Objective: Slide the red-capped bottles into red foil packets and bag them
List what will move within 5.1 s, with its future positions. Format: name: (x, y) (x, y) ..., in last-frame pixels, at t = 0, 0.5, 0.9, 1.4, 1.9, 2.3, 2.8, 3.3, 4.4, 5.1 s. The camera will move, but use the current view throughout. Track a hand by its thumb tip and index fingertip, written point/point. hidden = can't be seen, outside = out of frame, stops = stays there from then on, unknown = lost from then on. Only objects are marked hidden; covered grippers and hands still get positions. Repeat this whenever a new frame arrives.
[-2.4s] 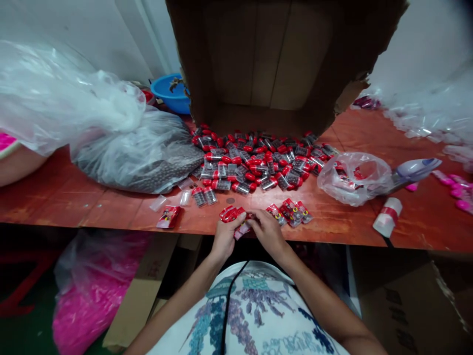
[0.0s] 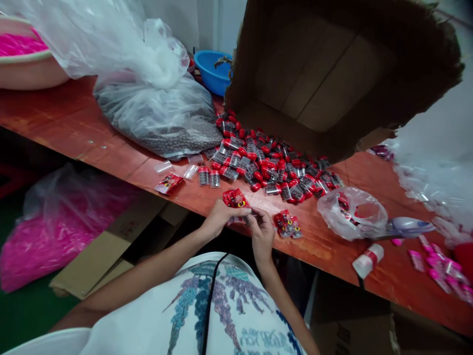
stack of red foil packets: (231, 201) (234, 206) (238, 214) (235, 211) (220, 204) (214, 204) (207, 201) (213, 201) (222, 199) (224, 198)
red-capped bottle: (245, 206) (248, 210) (270, 217) stops
red-capped bottle: hidden hidden hidden hidden (255, 187) (239, 200) (237, 203) (239, 209) (243, 207) (247, 206)
left hand: (250, 211)/(245, 206) (252, 218)/(250, 211) (249, 215)/(249, 208) (248, 212)/(246, 207) (229, 198)/(226, 197) (220, 194)/(218, 194) (212, 193)/(211, 191) (220, 192)/(219, 191) (229, 193)/(226, 191) (232, 194)/(228, 191)
right hand: (251, 216)/(252, 208) (248, 221)/(251, 207) (272, 226)/(273, 214) (249, 216)/(247, 206) (252, 192)/(252, 183) (249, 206)/(241, 194) (234, 214)/(228, 206) (246, 213)/(247, 201) (244, 214)/(246, 206) (247, 215)/(250, 207)

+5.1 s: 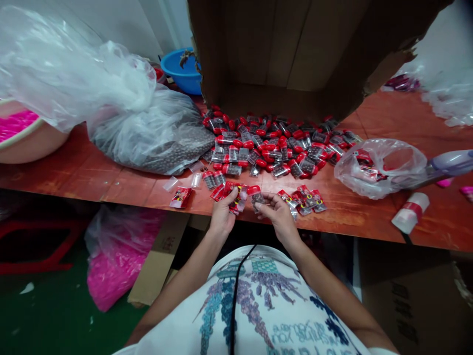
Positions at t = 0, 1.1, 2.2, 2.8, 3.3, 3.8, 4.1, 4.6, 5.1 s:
stack of red foil packets: (231, 196) (227, 194) (234, 194) (238, 197) (256, 207) (283, 205) (333, 225) (322, 221) (256, 202)
red-capped bottle: (256, 197) (254, 202) (252, 201) (254, 201) (275, 197) hidden hidden hidden hidden
bunch of bottles in red foil packets: (307, 200) (307, 200) (307, 200) (307, 200) (307, 200) (304, 197) (357, 228) hidden hidden
left hand: (238, 190)/(233, 187) (240, 190)/(233, 186) (255, 201)/(249, 194) (256, 202)/(252, 195) (269, 209)/(264, 197) (296, 214)/(289, 196) (345, 239)/(341, 212) (340, 226)/(330, 222) (265, 197)/(262, 193)
right hand: (258, 205)/(260, 196) (255, 213)/(256, 201) (261, 211)/(260, 199) (261, 214)/(262, 193) (282, 208)/(282, 196) (293, 205)/(298, 187) (344, 233)/(352, 216) (335, 236)/(335, 229) (275, 194)/(270, 185)

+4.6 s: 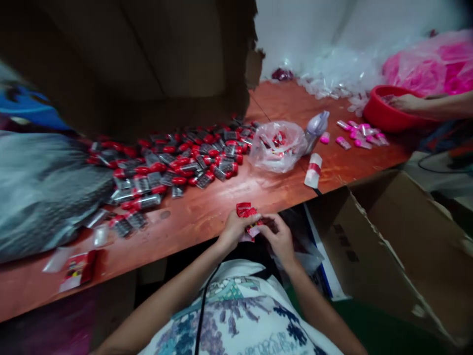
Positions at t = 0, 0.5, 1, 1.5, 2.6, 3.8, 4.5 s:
stack of red foil packets: (248, 217) (176, 232) (156, 236) (158, 236) (141, 236) (150, 233) (152, 228)
red-capped bottle: hidden hidden (200, 205) (183, 223) (170, 227) (180, 214) (174, 220)
left hand: (260, 215)/(256, 214) (184, 221)/(182, 218) (158, 223)/(157, 222) (162, 222)/(160, 219) (171, 232)/(167, 226) (170, 227)/(165, 225) (180, 224)/(171, 230)
right hand: (262, 224)/(262, 218) (197, 212)/(189, 206) (199, 209)/(195, 201) (184, 232)/(181, 215) (181, 237)/(179, 222) (190, 226)/(192, 215) (185, 233)/(186, 223)

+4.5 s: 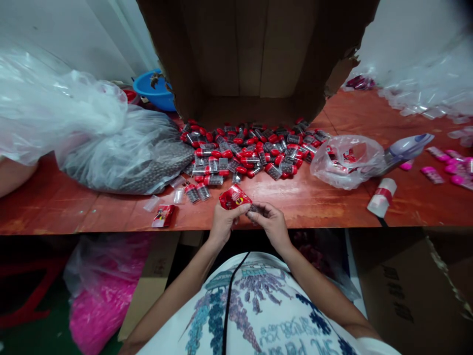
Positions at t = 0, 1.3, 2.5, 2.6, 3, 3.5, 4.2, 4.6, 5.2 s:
stack of red foil packets: (228, 201) (230, 204) (232, 203) (232, 203) (233, 204) (236, 206) (233, 209) (219, 209) (218, 198)
red-capped bottle: (243, 200) (246, 201) (248, 203) (248, 204) (250, 205) (253, 205) (294, 196) stops
left hand: (249, 205)/(239, 207) (250, 209)/(243, 208) (253, 209)/(247, 206) (253, 209)/(246, 206) (253, 212)/(247, 209) (251, 208)/(248, 212) (241, 204)/(239, 196) (230, 204)/(227, 200) (220, 187)/(219, 186)
right hand: (250, 214)/(250, 205) (252, 214)/(253, 199) (254, 215)/(253, 203) (254, 216)/(253, 203) (254, 216)/(254, 202) (257, 215)/(258, 205) (265, 203)/(264, 199) (237, 205)/(226, 196) (251, 166)/(247, 162)

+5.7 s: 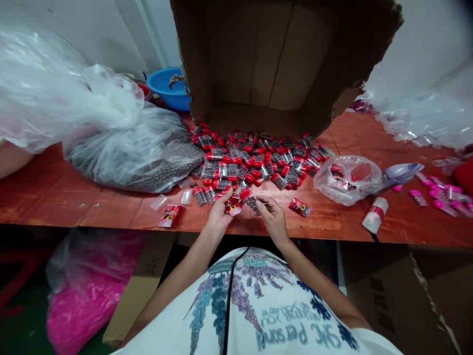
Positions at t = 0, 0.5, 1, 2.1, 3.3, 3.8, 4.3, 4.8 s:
stack of red foil packets: (231, 203) (232, 203) (230, 201) (230, 201) (236, 200) (244, 211) (249, 209) (240, 204)
red-capped bottle: (250, 199) (252, 198) (253, 200) (252, 204) (254, 203) (258, 207) (287, 209) (287, 209)
left hand: (234, 190)/(233, 187) (238, 191)/(235, 188) (241, 193)/(235, 189) (244, 199)/(237, 194) (257, 207)/(251, 200) (258, 210)/(256, 207) (255, 205)/(253, 200) (251, 203)/(247, 200)
right hand: (259, 202)/(256, 196) (261, 203)/(259, 196) (264, 204)/(260, 198) (264, 207)/(260, 201) (264, 209)/(261, 204) (265, 210)/(262, 204) (273, 215)/(271, 213) (259, 197)/(256, 199)

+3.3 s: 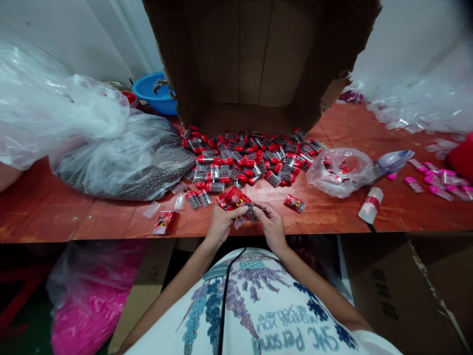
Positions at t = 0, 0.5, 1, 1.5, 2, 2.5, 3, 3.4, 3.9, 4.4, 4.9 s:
stack of red foil packets: (226, 202) (236, 212) (242, 210) (233, 206) (226, 208) (228, 206) stops
red-capped bottle: (245, 204) (249, 207) (280, 206) stops
red-capped bottle: hidden hidden hidden hidden (267, 186) (250, 204) (250, 206) (247, 205) (248, 205) (243, 204) (244, 205)
left hand: (247, 207)/(242, 201) (250, 210)/(248, 207) (248, 206)/(246, 200) (243, 203)/(240, 201) (232, 199)/(230, 201) (237, 196)/(233, 198) (239, 202)/(234, 198) (244, 206)/(237, 201) (243, 204)/(234, 196) (245, 209)/(240, 204) (244, 208)/(240, 206)
right hand: (256, 209)/(253, 204) (258, 210)/(254, 204) (266, 214)/(264, 212) (252, 197)/(249, 199) (268, 188)/(268, 185) (249, 210)/(250, 203) (249, 213)/(247, 204) (250, 213)/(248, 203) (252, 215)/(249, 205) (251, 214)/(249, 207) (248, 213)/(249, 202)

